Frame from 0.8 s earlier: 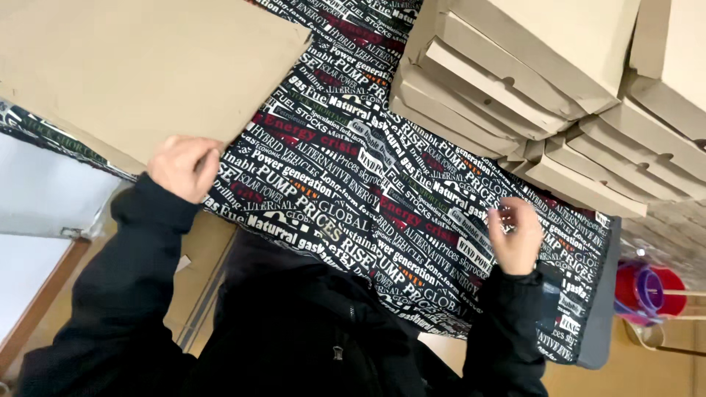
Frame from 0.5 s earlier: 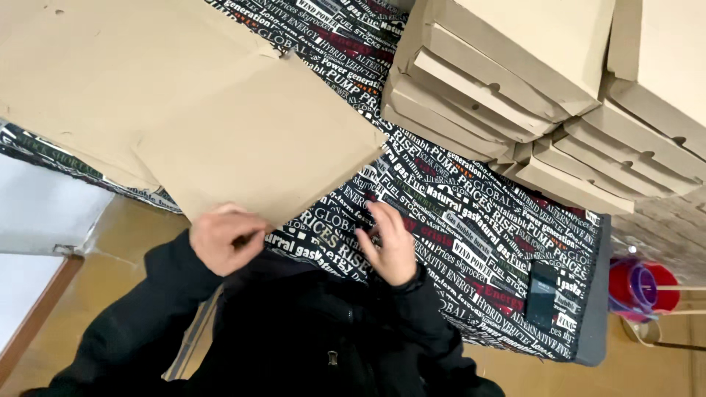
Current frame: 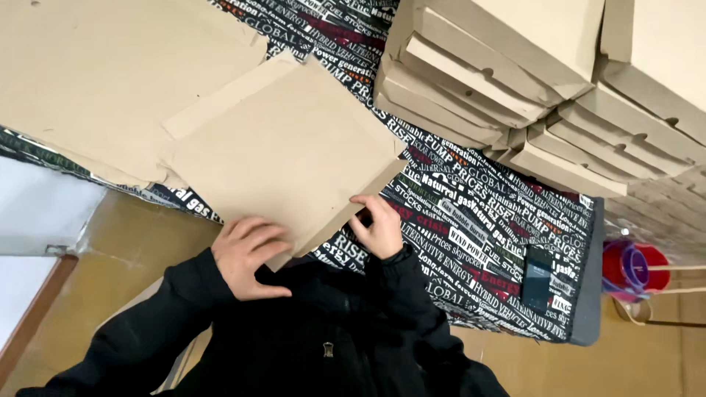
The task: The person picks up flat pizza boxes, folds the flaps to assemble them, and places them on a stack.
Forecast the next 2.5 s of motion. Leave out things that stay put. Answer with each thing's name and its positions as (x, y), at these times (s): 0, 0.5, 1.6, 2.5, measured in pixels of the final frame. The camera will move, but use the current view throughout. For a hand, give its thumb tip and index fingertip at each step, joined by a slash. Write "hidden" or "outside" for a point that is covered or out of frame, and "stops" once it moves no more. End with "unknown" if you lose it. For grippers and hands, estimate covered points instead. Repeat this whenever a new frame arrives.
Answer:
flat brown cardboard pizza box blank: (285, 158) (298, 169) (356, 195) (352, 204)
left hand: (295, 295)/(287, 249) (216, 224)/(219, 209) (300, 118)/(300, 94) (288, 118)/(292, 115)
right hand: (349, 217)/(348, 199) (364, 217)/(366, 202) (429, 213)/(421, 201) (428, 213)/(420, 198)

